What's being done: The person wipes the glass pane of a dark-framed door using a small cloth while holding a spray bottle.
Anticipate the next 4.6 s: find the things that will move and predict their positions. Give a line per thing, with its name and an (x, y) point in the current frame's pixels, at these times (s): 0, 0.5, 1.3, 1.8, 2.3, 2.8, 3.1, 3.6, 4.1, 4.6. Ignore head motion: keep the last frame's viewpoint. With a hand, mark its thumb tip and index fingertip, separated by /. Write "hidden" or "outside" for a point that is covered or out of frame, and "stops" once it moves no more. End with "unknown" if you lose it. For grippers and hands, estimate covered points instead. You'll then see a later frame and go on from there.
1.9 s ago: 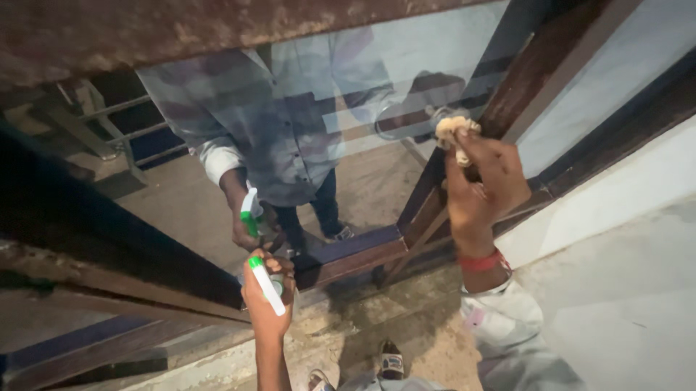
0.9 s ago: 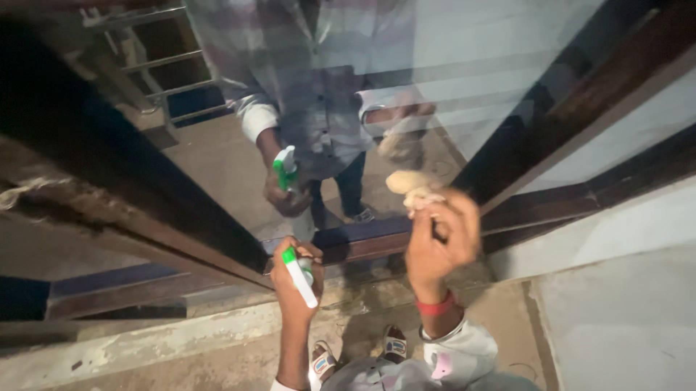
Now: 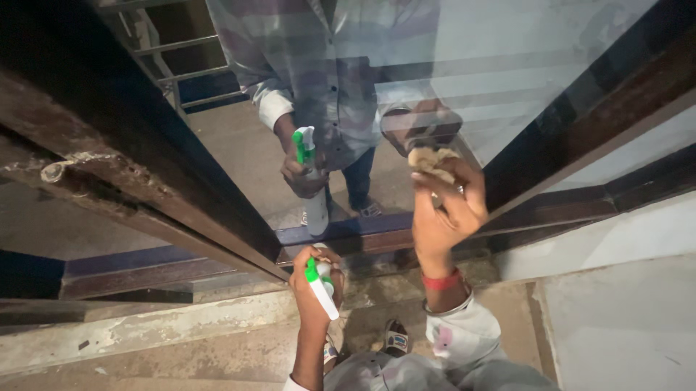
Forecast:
spray bottle with white and green trigger: (323, 280) (320, 283) (323, 286) (322, 286) (272, 329) (245, 357) (237, 365) (233, 352) (249, 339) (273, 331)
small beige cloth: (433, 164) (355, 212) (408, 211) (406, 234) (390, 238) (303, 256) (301, 253) (281, 236) (422, 220) (308, 243)
left hand: (334, 266)/(317, 251) (333, 268)/(314, 253) (335, 271)/(317, 257) (333, 274)/(316, 258) (285, 306)/(258, 302) (260, 332)/(230, 330) (252, 339)/(222, 336) (252, 329)/(222, 322) (268, 318)/(240, 309) (292, 309)/(264, 302)
right hand: (410, 181)/(411, 178) (362, 233)/(355, 225) (405, 226)/(402, 222) (400, 242)/(401, 234) (395, 250)/(395, 234) (308, 262)/(309, 253) (294, 260)/(296, 255) (286, 240)/(289, 231) (416, 229)/(419, 229) (312, 247)/(314, 238)

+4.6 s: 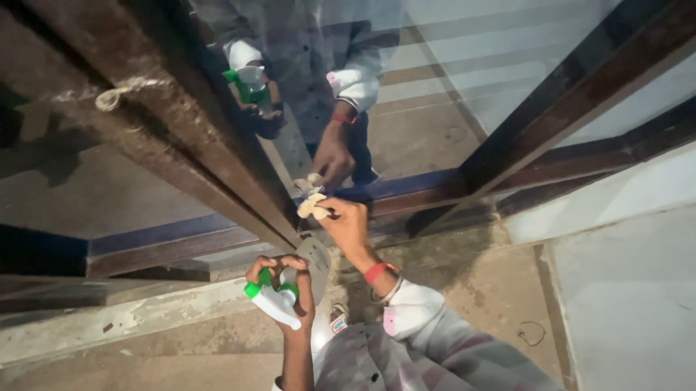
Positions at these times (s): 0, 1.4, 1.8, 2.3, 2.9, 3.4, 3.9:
spray bottle with white and green trigger: (286, 289) (344, 201) (344, 199) (343, 202) (336, 202) stops
small beige cloth: (313, 206) (410, 185) (442, 153) (414, 186) (455, 179) (480, 158) (600, 66)
left hand: (302, 268)/(275, 261) (359, 189)/(341, 169) (359, 189)/(339, 167) (357, 192)/(339, 171) (352, 191)/(331, 170) stops
right hand: (317, 210)/(319, 201) (408, 185)/(403, 184) (439, 155)/(436, 158) (413, 183)/(408, 190) (456, 175)/(447, 180) (475, 157)/(468, 159) (567, 86)/(589, 69)

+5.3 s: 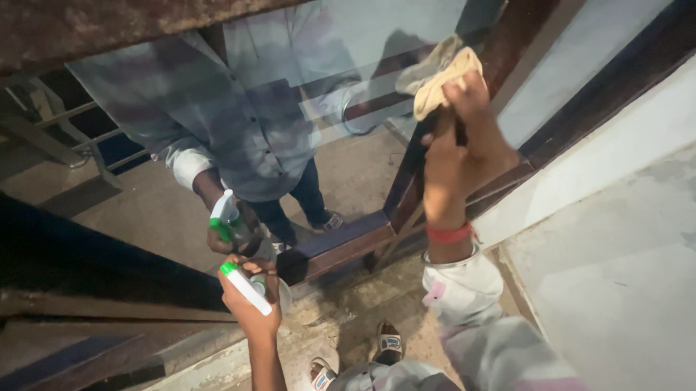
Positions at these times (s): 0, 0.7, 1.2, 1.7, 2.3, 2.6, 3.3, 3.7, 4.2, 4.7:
small beige cloth: (447, 83) (405, 169) (331, 213) (353, 197) (380, 204) (356, 188) (346, 181) (408, 146) (380, 164) (407, 141)
left hand: (271, 268)/(243, 256) (273, 268)/(247, 255) (275, 272)/(252, 257) (267, 277)/(243, 258) (261, 276)/(239, 254) (271, 278)/(249, 259) (283, 273)/(257, 256) (276, 277)/(248, 259) stops
right hand: (448, 105)/(450, 86) (405, 181)/(406, 174) (328, 228)/(328, 223) (353, 211)/(381, 184) (374, 201)/(389, 193) (344, 199)/(365, 185) (351, 194)/(350, 183) (401, 163)/(402, 150) (347, 188)/(361, 175) (398, 151)/(407, 138)

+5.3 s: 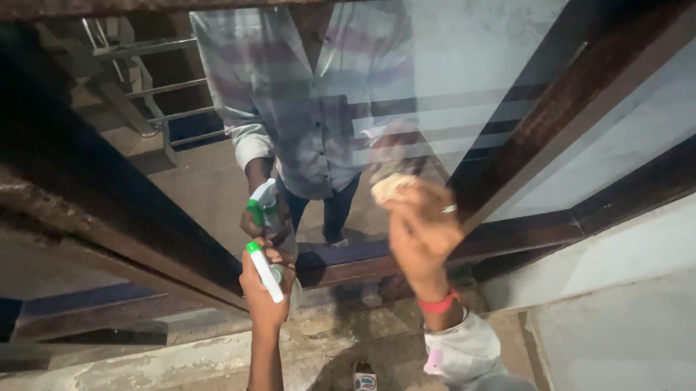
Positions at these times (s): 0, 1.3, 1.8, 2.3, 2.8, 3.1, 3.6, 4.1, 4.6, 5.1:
spray bottle with white and green trigger: (272, 273) (258, 278) (260, 279) (255, 279) (257, 286) stops
small beige cloth: (393, 189) (268, 229) (323, 110) (364, 98) (105, 167) (381, 76) (76, 100) (72, 187) (68, 167) (178, 224)
left hand: (289, 267)/(270, 243) (275, 274)/(256, 248) (273, 274)/(257, 250) (272, 274)/(255, 250) (274, 272)/(254, 249) (268, 274)/(252, 252) (267, 274)/(253, 251) (269, 268)/(250, 247) (269, 278)/(249, 248) (272, 279)/(250, 252)
right hand: (395, 200)/(391, 200) (281, 248)/(275, 244) (315, 158)/(307, 152) (358, 144)/(366, 131) (133, 209)/(120, 200) (374, 93)/(367, 99) (110, 143)/(88, 141) (101, 228)/(79, 226) (111, 205)/(88, 198) (199, 248)/(185, 244)

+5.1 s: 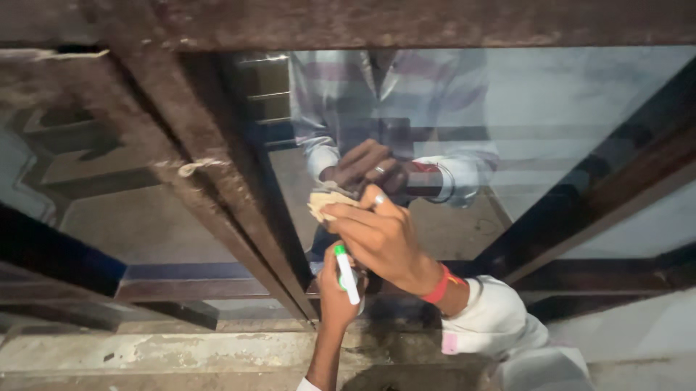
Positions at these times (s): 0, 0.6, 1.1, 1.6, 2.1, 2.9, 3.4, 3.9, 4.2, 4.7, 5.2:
spray bottle with white and green trigger: (347, 276) (354, 271) (359, 276) (360, 279) (364, 283) (361, 287) (361, 286) (362, 283) (356, 277) (353, 273) (362, 279)
small beige cloth: (329, 205) (489, 206) (496, 245) (491, 264) (501, 261) (489, 284) (511, 242) (476, 227) (531, 206) (489, 230) (544, 215)
left hand: (362, 272)/(347, 244) (370, 267)/(354, 239) (376, 272)/(363, 246) (377, 276)/(360, 249) (381, 275)/(363, 252) (378, 277)/(356, 255) (375, 277)/(358, 254) (375, 274)/(362, 252) (370, 270)/(356, 246) (369, 267)/(355, 243) (374, 271)/(361, 248)
right hand: (342, 229)/(335, 224) (489, 230)/(491, 229) (492, 254)/(505, 244) (502, 280)/(507, 253) (507, 287)/(508, 253) (509, 290)/(503, 271) (508, 257)/(527, 230) (473, 237)/(487, 230) (519, 215)/(535, 217) (459, 235)/(480, 225) (520, 215)/(571, 218)

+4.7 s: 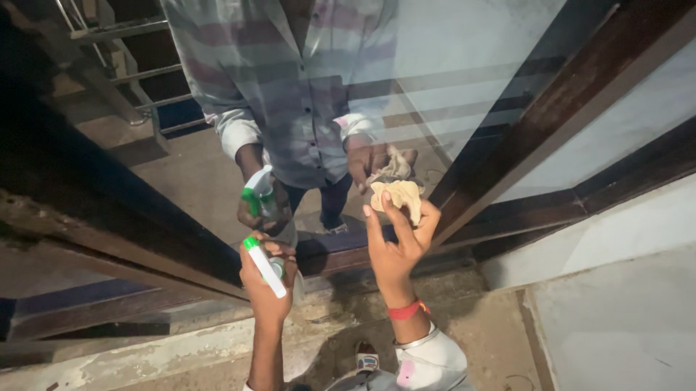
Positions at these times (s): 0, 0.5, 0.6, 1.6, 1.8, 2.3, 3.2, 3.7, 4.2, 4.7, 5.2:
small beige cloth: (397, 199) (446, 175) (423, 190) (406, 204) (462, 159) (397, 199) (449, 171) (375, 216) (365, 215) (428, 169) (361, 222)
right hand: (370, 209)/(384, 196) (424, 179)/(471, 174) (406, 190)/(436, 182) (392, 208)/(407, 202) (443, 167)/(462, 163) (391, 202)/(405, 203) (434, 179)/(450, 177) (378, 220)/(385, 218) (361, 224)/(369, 226) (416, 175)/(430, 177) (363, 228)/(368, 228)

